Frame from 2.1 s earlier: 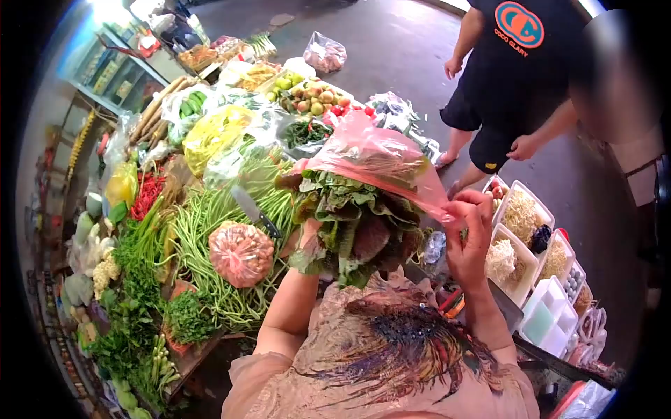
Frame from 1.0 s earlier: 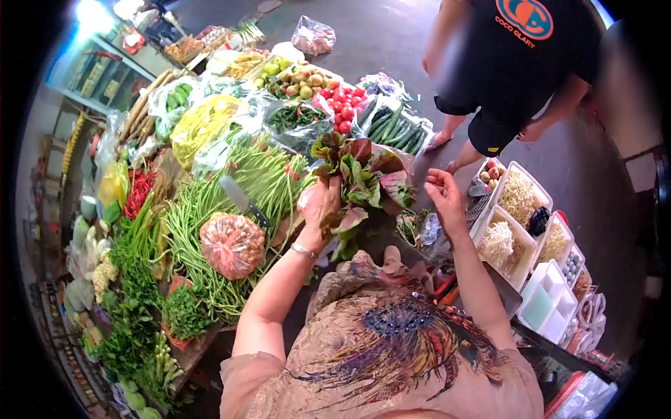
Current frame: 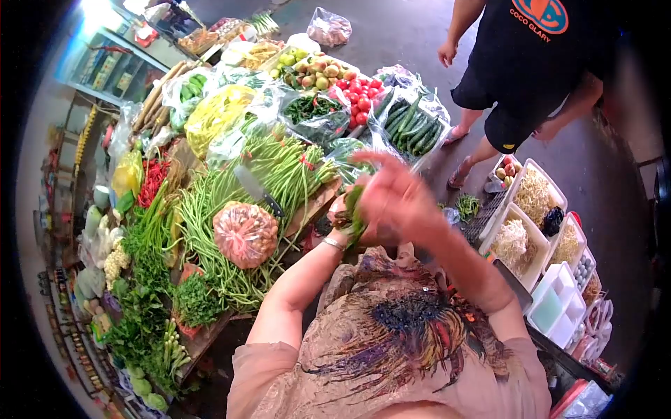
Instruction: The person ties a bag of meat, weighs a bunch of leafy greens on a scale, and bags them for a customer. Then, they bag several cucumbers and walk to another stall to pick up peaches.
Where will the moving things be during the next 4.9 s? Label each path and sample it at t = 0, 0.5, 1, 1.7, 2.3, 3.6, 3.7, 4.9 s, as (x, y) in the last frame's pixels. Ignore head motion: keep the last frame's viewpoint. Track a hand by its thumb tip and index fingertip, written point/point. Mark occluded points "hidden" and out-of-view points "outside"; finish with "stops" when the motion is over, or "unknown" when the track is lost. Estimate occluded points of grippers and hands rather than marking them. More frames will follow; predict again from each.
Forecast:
bunch of red-green leafy greens: (354, 213) (404, 202) (425, 232) (436, 199) (443, 191) (426, 116) stops
thin pink plastic bag: (414, 175) (422, 188) (435, 229) (450, 207) (452, 182) (418, 123) stops
left hand: (375, 205)/(368, 189) (366, 204)/(377, 185) (403, 248)/(395, 241) (439, 234)/(451, 225) (419, 229)/(428, 217) (333, 274)/(333, 269) (333, 272)/(332, 267) (234, 234)/(230, 237)
right hand: (375, 201)/(365, 166) (476, 185)/(472, 177) (498, 209)/(496, 201) (445, 238)/(443, 204) (487, 161)/(483, 161) (457, 279)/(457, 272) (457, 278)/(456, 272) (415, 301)/(417, 295)

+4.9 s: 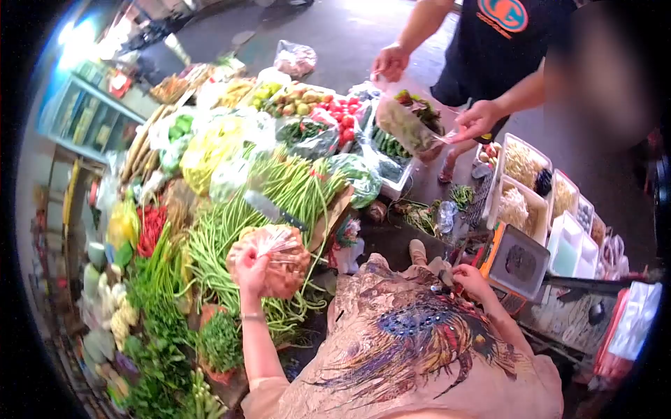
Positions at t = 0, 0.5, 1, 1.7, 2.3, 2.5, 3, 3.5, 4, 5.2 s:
tied bag of meat pieces: (270, 260) (444, 130) (451, 121) (480, 85) (480, 85) (480, 85) (480, 85) (480, 85) hidden hidden
left hand: (263, 252)/(259, 256) (423, 135)/(415, 131) (444, 137)/(441, 133) (442, 155)/(437, 140) (386, 240)/(385, 232) (376, 248)/(374, 238) (351, 272)/(350, 265) (358, 269)/(355, 269) (379, 262)/(376, 262) (405, 140)/(404, 141)
right hand: (452, 276)/(452, 272) (476, 159)/(463, 136) (466, 133)/(457, 108) (556, 31)/(567, 36) unknown

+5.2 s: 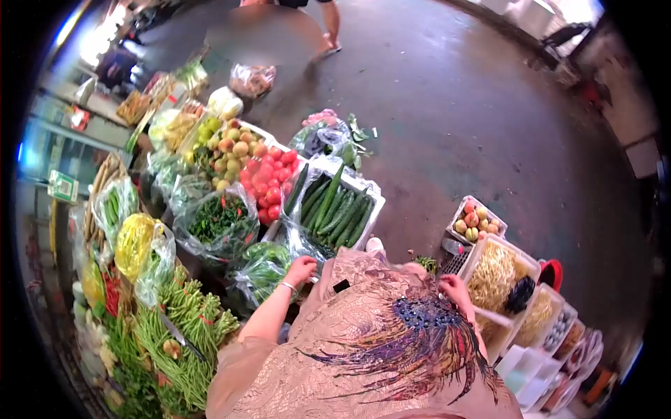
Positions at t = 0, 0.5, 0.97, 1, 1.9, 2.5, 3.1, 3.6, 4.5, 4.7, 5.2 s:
long light green cucumber: (329, 196) (329, 196) (329, 196) (329, 196) (323, 209) (310, 213) (315, 206) stops
dark green cucumber: (297, 189) (297, 189) (297, 189) (297, 189) (297, 189) (297, 189) (308, 185) (313, 195) stops
green cucumber: hidden hidden (334, 218) (334, 218) (334, 218) (334, 218) (334, 218) (334, 218) (323, 221) (319, 222) (316, 218)
left hand: (316, 265)/(318, 262) (344, 246)/(346, 245) (387, 263)/(386, 265) (384, 261)/(383, 263) (403, 219)/(392, 225) (410, 224)/(401, 225) (408, 221)/(399, 223) stops
right hand: (443, 285)/(442, 278) (446, 186)/(442, 184) (410, 156)/(408, 157) (407, 158)/(404, 159) (333, 191)/(323, 190) (317, 195)/(310, 195) (313, 175)/(305, 174) (319, 185)/(311, 184) (326, 207)/(319, 207) (327, 209)/(320, 210) (334, 220)/(331, 219)

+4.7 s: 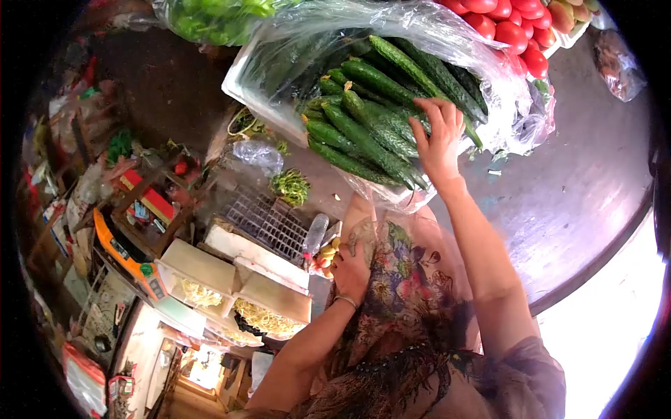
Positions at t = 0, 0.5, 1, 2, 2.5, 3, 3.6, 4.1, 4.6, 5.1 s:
bumpy green cucumber: (380, 128) (371, 118) (381, 99) (381, 99) (381, 99) (381, 99) (381, 99) hidden hidden hidden
thick green cucumber: (367, 142) (367, 142) (367, 142) (355, 143) (363, 123) (366, 105) (374, 113) stops
plump green cucumber: (350, 164) (350, 164) (350, 164) (350, 164) (350, 164) (350, 164) (341, 154) (376, 92) (389, 82) (402, 87)
clear plastic sheet: (396, 23) (396, 23) (396, 23) (396, 23) (396, 23) (396, 23) (396, 23) (396, 23) (396, 23) (421, 31)
right hand: (413, 122)/(417, 104) (382, 135)/(386, 122) (391, 141)/(397, 120) (389, 171)/(395, 153) (406, 154)/(407, 132) (402, 148)/(407, 129) (370, 181)/(371, 163) (412, 135)/(414, 114) (424, 118)/(429, 93) (492, 103)/(502, 86)

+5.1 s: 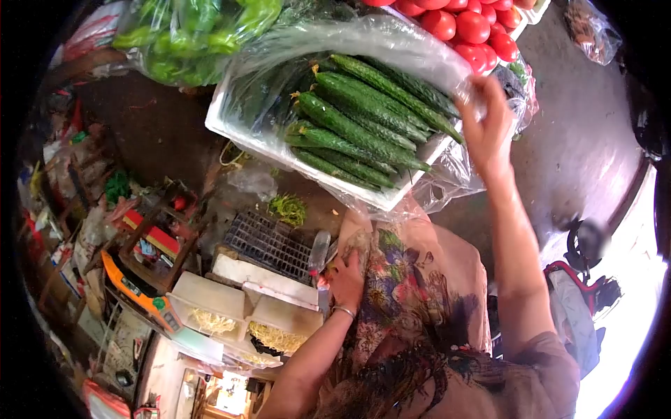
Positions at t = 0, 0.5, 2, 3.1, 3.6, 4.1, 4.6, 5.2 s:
clear plastic sheet: (383, 40) (354, 111) (401, 117) stops
left hand: (350, 268)/(351, 254) (289, 181)/(289, 177) (279, 227)/(243, 193) (249, 276)/(250, 257) (255, 278)/(258, 258) (383, 298)/(393, 276) (311, 211)/(315, 193) (430, 301)/(425, 295)
right hand: (458, 100)/(465, 81) (331, 260)/(321, 240) (425, 220)/(429, 203) (471, 321)/(476, 308) (464, 339)/(467, 327) (471, 345)/(476, 337) (390, 354)/(395, 344) (376, 364)/(380, 356)

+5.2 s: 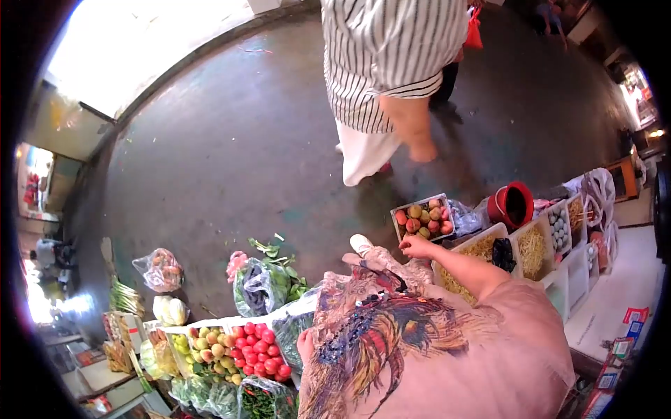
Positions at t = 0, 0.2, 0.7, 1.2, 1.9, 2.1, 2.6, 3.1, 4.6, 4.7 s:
left hand: (315, 333)/(317, 333) (319, 335)/(321, 334) (297, 305)/(299, 304) (282, 320)/(283, 319) (276, 348)/(277, 346) (276, 348)/(277, 347) (276, 344)/(277, 342) (278, 341)/(279, 338) (346, 200)/(345, 200) (344, 192)/(343, 192)
right hand: (404, 253)/(399, 248) (406, 257)/(403, 252) (405, 276)/(401, 269) (408, 279)/(404, 271) (416, 280)/(413, 273) (416, 279)/(414, 272) (413, 278)/(411, 271) (414, 280)/(412, 273) (444, 235)/(443, 232) (444, 229)/(443, 226)

